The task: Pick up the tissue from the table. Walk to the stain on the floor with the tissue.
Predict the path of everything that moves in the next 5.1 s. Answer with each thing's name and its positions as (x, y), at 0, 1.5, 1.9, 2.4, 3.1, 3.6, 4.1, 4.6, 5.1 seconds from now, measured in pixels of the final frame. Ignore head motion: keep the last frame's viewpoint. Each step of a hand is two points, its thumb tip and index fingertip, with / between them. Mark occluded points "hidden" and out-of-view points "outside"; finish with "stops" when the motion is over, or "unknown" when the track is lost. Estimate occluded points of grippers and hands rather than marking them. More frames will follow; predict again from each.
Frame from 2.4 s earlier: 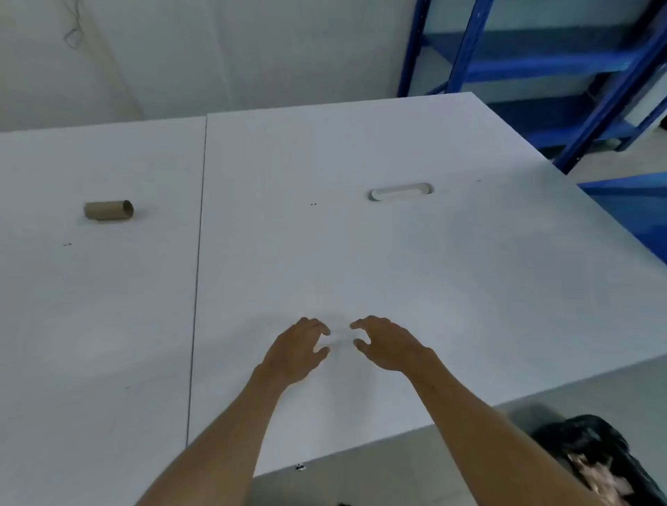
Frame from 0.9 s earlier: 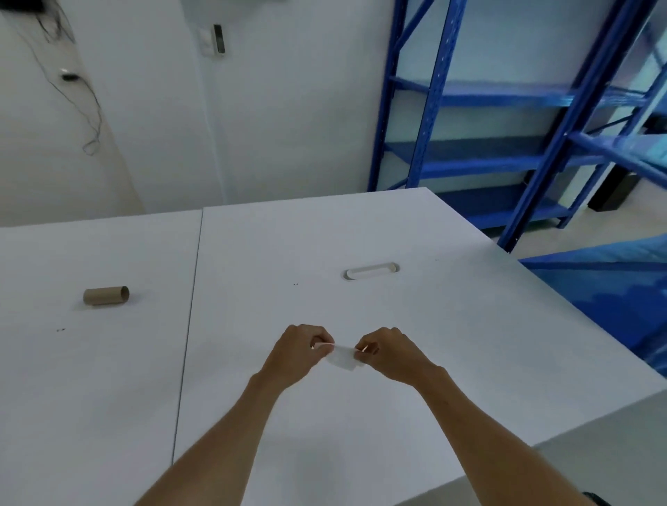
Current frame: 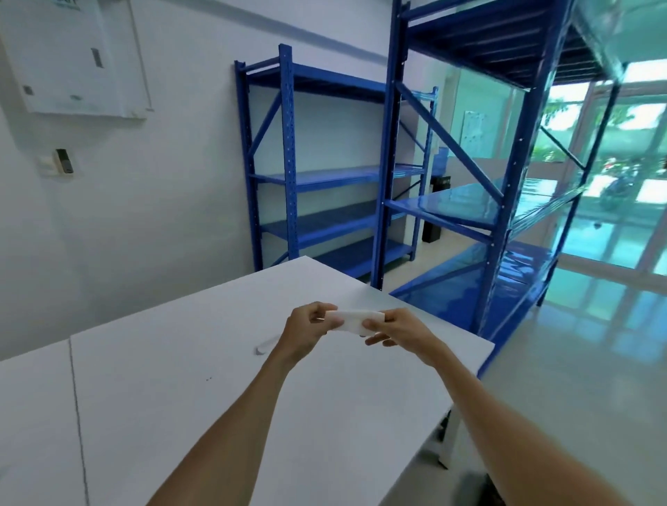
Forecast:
white tissue: (353, 321) outside outside outside outside outside outside outside outside
left hand: (340, 318)/(338, 312) outside outside outside outside outside outside outside outside
right hand: (364, 323)/(363, 325) outside outside outside outside outside outside outside outside

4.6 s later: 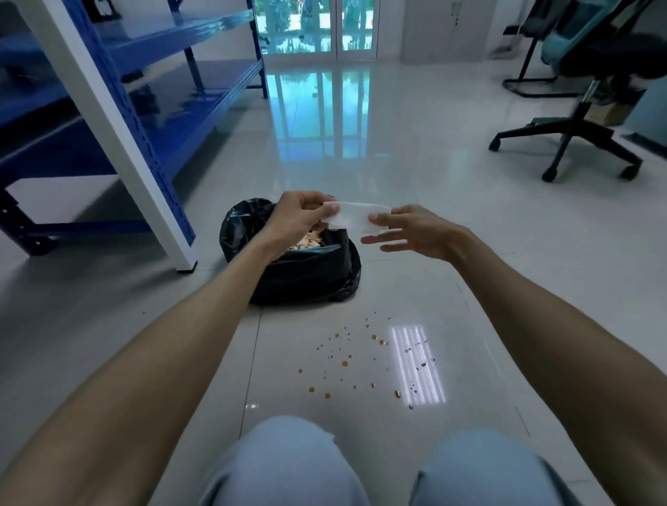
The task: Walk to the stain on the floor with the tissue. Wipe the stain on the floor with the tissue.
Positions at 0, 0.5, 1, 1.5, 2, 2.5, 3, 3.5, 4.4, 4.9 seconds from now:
white tissue: (355, 216) (370, 256) (406, 328) (405, 343) (360, 324) (300, 356) (393, 334) (400, 345) (335, 359) (433, 347)
left hand: (336, 208)/(336, 208) (329, 259)/(332, 262) (300, 360)/(295, 346) (298, 370)/(292, 352) (287, 365)/(284, 347) (285, 367)/(283, 349) (285, 371)/(283, 350) (289, 376)/(283, 351) stops
right hand: (371, 218)/(366, 221) (388, 255)/(384, 258) (420, 331)/(411, 332) (404, 365)/(407, 348) (352, 340)/(356, 323) (308, 377)/(305, 364) (392, 354)/(393, 339) (395, 364)/(399, 351) (342, 382)/(339, 367) (434, 367)/(435, 350)

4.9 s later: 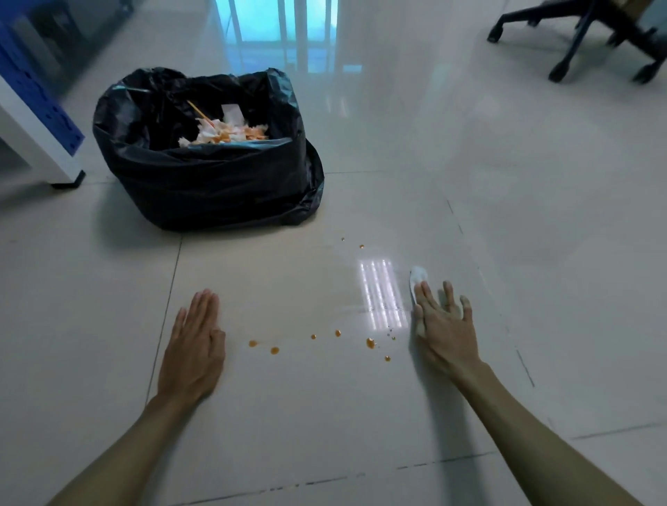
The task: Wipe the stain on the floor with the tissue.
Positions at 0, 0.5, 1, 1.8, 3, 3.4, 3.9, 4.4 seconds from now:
white tissue: (419, 282) (360, 291) (231, 325) (408, 307) (330, 342) (432, 311) (329, 278) (375, 307)
left hand: (214, 329)/(210, 295) (220, 339)/(210, 304) (214, 334)/(210, 302) (222, 340)/(210, 306) (223, 347)/(210, 314) (223, 348)/(210, 314) (223, 348)/(210, 311) (220, 324)/(219, 315)
right hand: (420, 307)/(420, 284) (352, 320)/(357, 302) (237, 365)/(234, 337) (410, 338)/(410, 317) (320, 401)/(333, 357) (417, 355)/(435, 318) (304, 320)/(330, 280) (363, 355)/(385, 326)

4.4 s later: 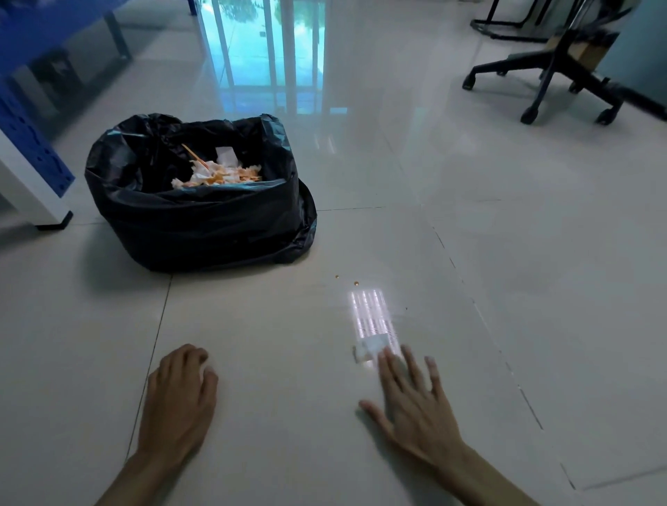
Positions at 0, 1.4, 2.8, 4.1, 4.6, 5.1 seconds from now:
white tissue: (373, 347) (354, 283) (201, 315) (376, 318) (379, 313) (376, 292)
left hand: (210, 373)/(209, 362) (208, 345)/(205, 314) (182, 343)/(189, 315) (197, 363)/(186, 331) stops
right hand: (363, 401)/(384, 367) (326, 307)/(354, 279) (188, 351)/(203, 323) (388, 330)/(378, 331) (385, 319)/(376, 314) (359, 326)/(374, 299)

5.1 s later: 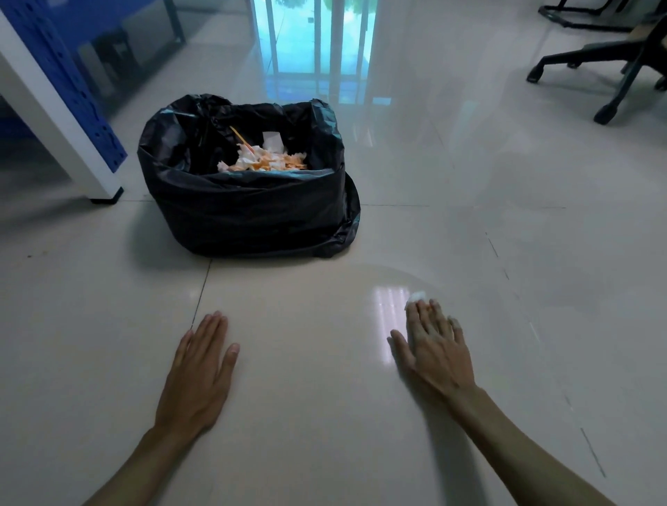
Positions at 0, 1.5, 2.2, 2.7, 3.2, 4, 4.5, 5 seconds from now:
white tissue: (418, 298) (254, 286) (433, 286) (231, 308) (451, 301) (270, 350) (435, 342) (389, 364)
left hand: (232, 349)/(222, 316) (223, 345)/(222, 315) (226, 349)/(222, 317) (218, 357)/(221, 317) (223, 356)/(218, 319) (217, 361)/(220, 330) (224, 375)/(220, 340) (200, 401)/(210, 363)
right hand: (397, 333)/(414, 305) (232, 328)/(253, 292) (408, 310)/(430, 285) (220, 358)/(234, 314) (431, 339)/(450, 304) (274, 402)/(276, 357) (412, 365)/(436, 339) outside/(207, 446)

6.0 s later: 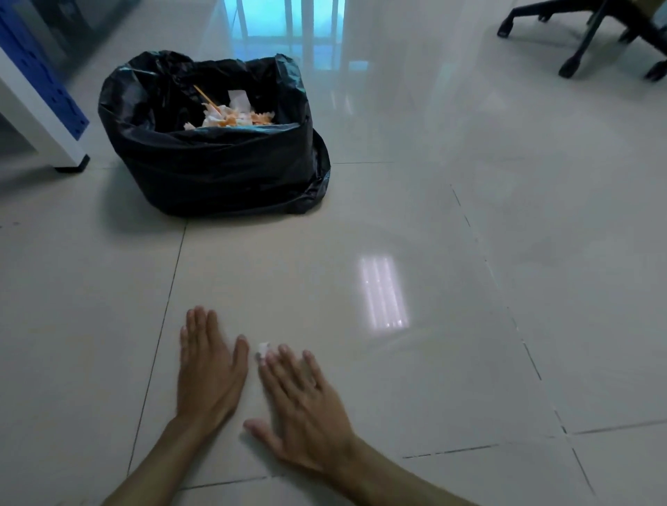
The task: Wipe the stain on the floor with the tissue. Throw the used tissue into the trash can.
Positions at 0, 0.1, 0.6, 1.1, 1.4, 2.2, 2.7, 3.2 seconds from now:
white tissue: (264, 351) (264, 352) (472, 315) (248, 344) (389, 272) (258, 281) (294, 276) (296, 192)
left hand: (239, 339)/(206, 310) (242, 337)/(210, 308) (239, 338)/(208, 310) (235, 341)/(211, 311) (229, 329)/(215, 298) (211, 304)/(202, 273) (224, 266)/(218, 237) (190, 138)/(167, 99)
right hand: (250, 417)/(270, 362) (256, 415)/(271, 360) (444, 348)/(471, 321) (235, 405)/(247, 351) (370, 304)/(392, 274) (270, 313)/(266, 292) (311, 308)/(300, 293) (312, 210)/(293, 196)

